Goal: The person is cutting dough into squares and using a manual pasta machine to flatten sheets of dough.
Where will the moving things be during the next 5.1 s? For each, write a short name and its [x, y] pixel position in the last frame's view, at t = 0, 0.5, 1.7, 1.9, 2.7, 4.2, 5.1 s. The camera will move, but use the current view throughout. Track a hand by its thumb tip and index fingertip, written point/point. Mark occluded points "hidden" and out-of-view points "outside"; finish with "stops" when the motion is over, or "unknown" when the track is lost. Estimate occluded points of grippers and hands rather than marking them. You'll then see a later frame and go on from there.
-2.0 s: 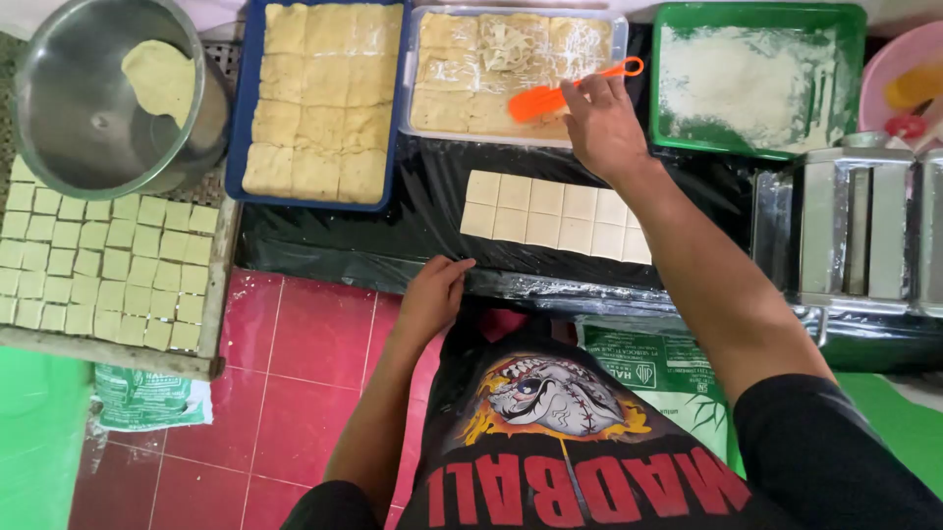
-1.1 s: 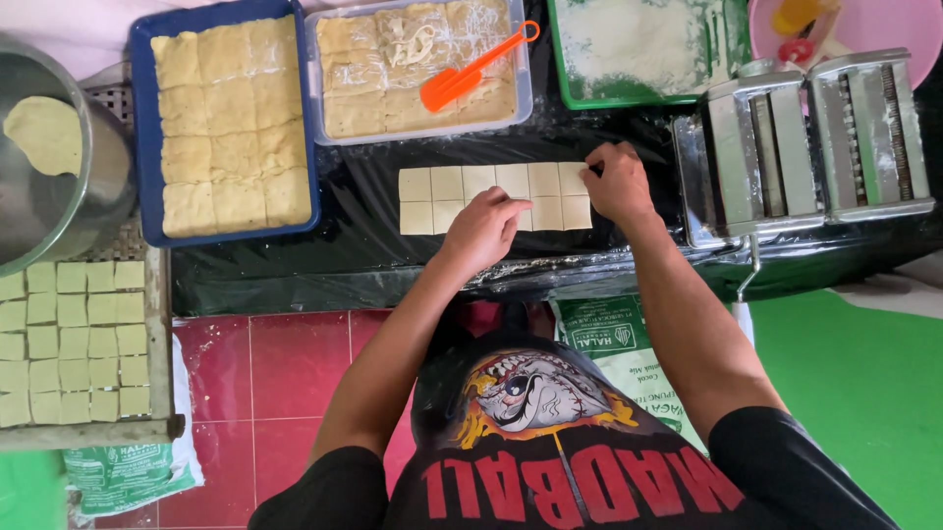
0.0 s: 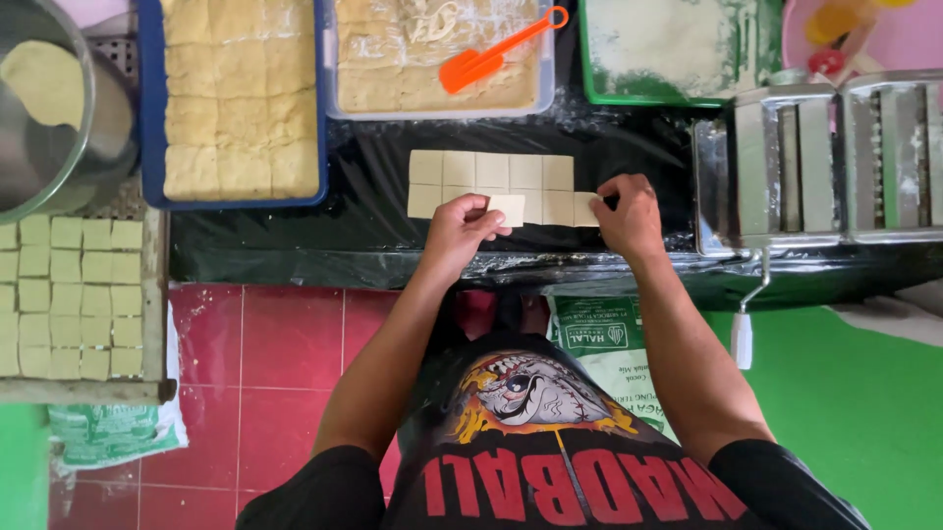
pale dough square: [507, 211] [385, 279] [80, 439] [33, 432] outside outside outside
pale dough square: [586, 209] [554, 218] [70, 354] [36, 345] outside outside outside
left hand: [500, 214]/[501, 208] [386, 282]/[389, 274] [86, 442]/[90, 431] [37, 435]/[43, 424] outside outside/[14, 344] [43, 375]/[54, 369]
right hand: [594, 201]/[605, 193] [550, 216]/[557, 203] [42, 359]/[30, 352] [11, 349]/[1, 341] outside outside/[6, 280] outside

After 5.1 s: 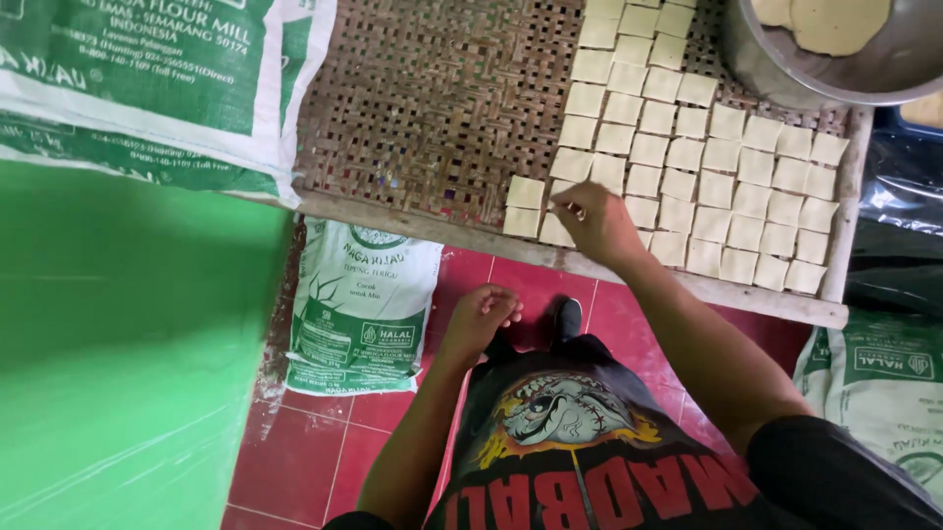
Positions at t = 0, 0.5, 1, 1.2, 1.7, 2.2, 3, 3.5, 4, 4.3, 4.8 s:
left hand: [512, 301]/[515, 299] [625, 330]/[617, 340] [875, 416]/[862, 417] [929, 398]/[913, 399] outside outside outside outside outside outside [904, 301]/[903, 297]
right hand: [557, 210]/[554, 201] [685, 356]/[680, 343] [902, 431]/[893, 414] outside outside outside outside outside outside outside outside

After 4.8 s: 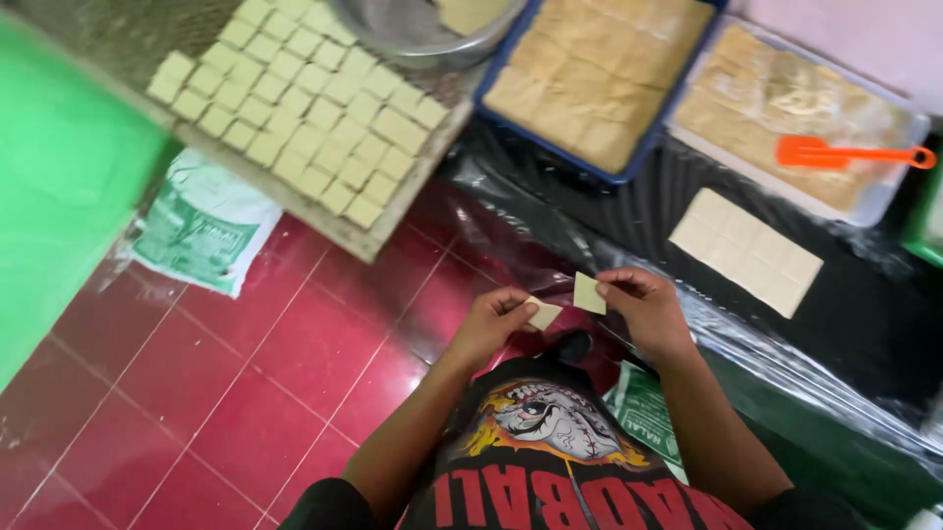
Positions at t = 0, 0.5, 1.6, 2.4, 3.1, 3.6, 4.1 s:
pale dough square: [542, 312] [308, 306] [148, 148] [145, 97] [172, 58] [212, 24] [196, 21]
pale dough square: [589, 293] [334, 268] [175, 79] [200, 53] [186, 44] stops
left hand: [532, 306]/[539, 305] [313, 302]/[324, 300] [160, 155]/[180, 154] [164, 103]/[181, 107] [190, 81]/[204, 73] [165, 87]/[180, 82] [176, 95]/[189, 90]
right hand: [601, 288]/[599, 281] [349, 256]/[345, 246] [187, 86]/[185, 74] [204, 51]/[202, 33] [200, 68]/[213, 64] [241, 36]/[250, 30] [236, 33]/[236, 10]

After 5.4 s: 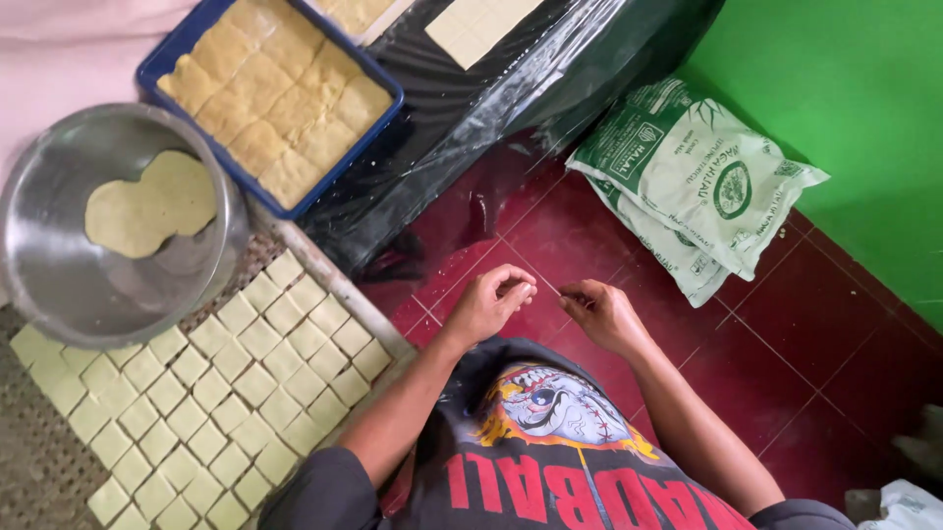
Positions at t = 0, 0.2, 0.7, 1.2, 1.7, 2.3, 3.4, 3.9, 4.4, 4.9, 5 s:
pale dough square: hidden outside outside [506, 3] [510, 0] outside [487, 100] [445, 277] [397, 456] outside outside
pale dough square: [522, 4] [522, 4] [522, 4] [522, 4] [522, 4] [522, 4] [510, 20] [445, 211] [387, 412] [267, 510] [248, 516]
left hand: [528, 286]/[533, 283] [534, 243]/[537, 239] [510, 141]/[511, 136] [499, 81]/[497, 76] [498, 44]/[496, 22] [507, 39]/[510, 35] [476, 136]/[480, 133] [439, 283]/[444, 272] [405, 448]/[406, 434] outside/[300, 518] outside
right hand: [563, 301]/[563, 290] [576, 246]/[577, 237] [536, 68]/[538, 57] [515, 25]/[512, 3] [511, 34]/[515, 25] [527, 19]/outside [518, 40]/[516, 35] [447, 191]/[442, 192] [384, 390]/[381, 391] [274, 490]/[270, 491] [254, 499]/[250, 498]

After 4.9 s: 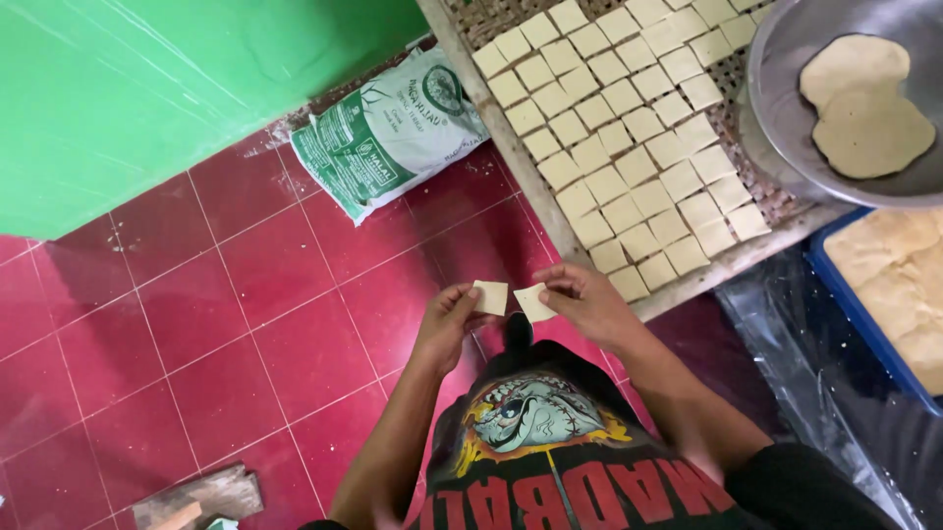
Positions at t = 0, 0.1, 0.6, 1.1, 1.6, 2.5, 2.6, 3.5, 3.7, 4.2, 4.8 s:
pale dough square: [491, 297] [483, 268] [473, 154] [492, 77] [519, 70] [571, 92] [590, 85] [655, 56] stops
pale dough square: [535, 302] [530, 274] [530, 173] [577, 88] [619, 61] [626, 71] stops
left hand: [473, 290]/[484, 290] [465, 261]/[476, 261] [459, 144]/[472, 151] [483, 67]/[492, 75] [511, 58]/[517, 68] [565, 86]/[574, 98] [564, 83]/[575, 89] [528, 78]/[539, 86] [542, 100]/[550, 111] [574, 245]/[574, 254] [631, 439]/[623, 442]
right hand: [541, 295]/[534, 282] [535, 268]/[531, 255] [535, 172]/[539, 160] [566, 90]/[571, 76] [623, 53]/[626, 44] [581, 85]/[587, 86] [602, 84]/[607, 82] [673, 61]/[687, 46] [638, 124]/[644, 121] [595, 296]/[600, 293] [610, 464]/[612, 459]

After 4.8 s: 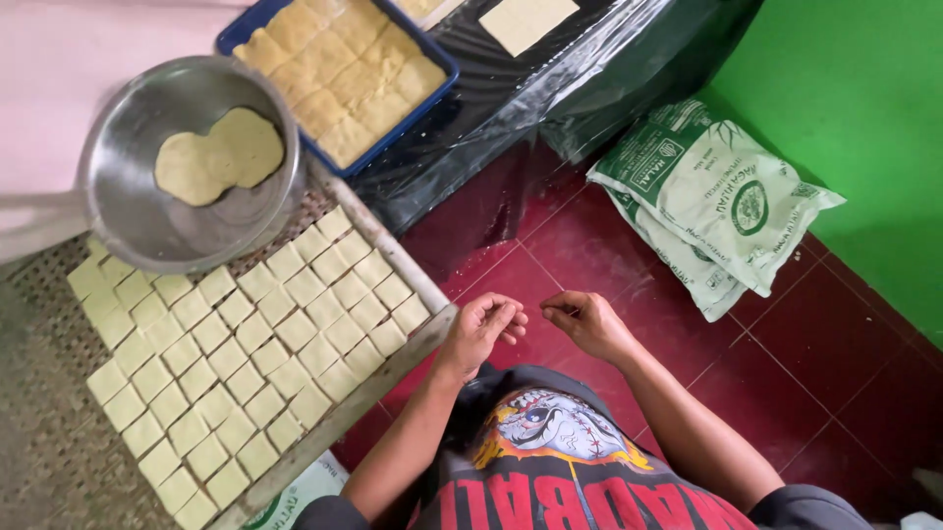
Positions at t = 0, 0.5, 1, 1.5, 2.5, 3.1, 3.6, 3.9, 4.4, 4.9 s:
pale dough square: hidden [525, 12] [525, 12] [550, 32] outside [598, 74] [582, 148] [524, 264] [454, 415] [369, 457]
pale dough square: [557, 7] [557, 7] [557, 7] [557, 7] [557, 7] outside [617, 54] [545, 253] [449, 426] [351, 486]
left hand: [511, 306]/[519, 309] [530, 189]/[536, 191] [511, 141]/[513, 142] [539, 97]/[541, 97] [602, 16]/[600, 7] [588, 85]/[586, 87] [572, 158]/[569, 151] [510, 275]/[520, 260] [459, 402]/[454, 397] [374, 457]/[379, 440]
right hand: [547, 314]/[545, 307] [570, 164]/[569, 159] [541, 26]/[539, 17] [555, 31]/[557, 19] [624, 14]/outside [633, 7]/[631, 0] [602, 74]/[596, 65] [537, 246]/[520, 244] [455, 395]/[440, 396] [377, 442]/[371, 439]

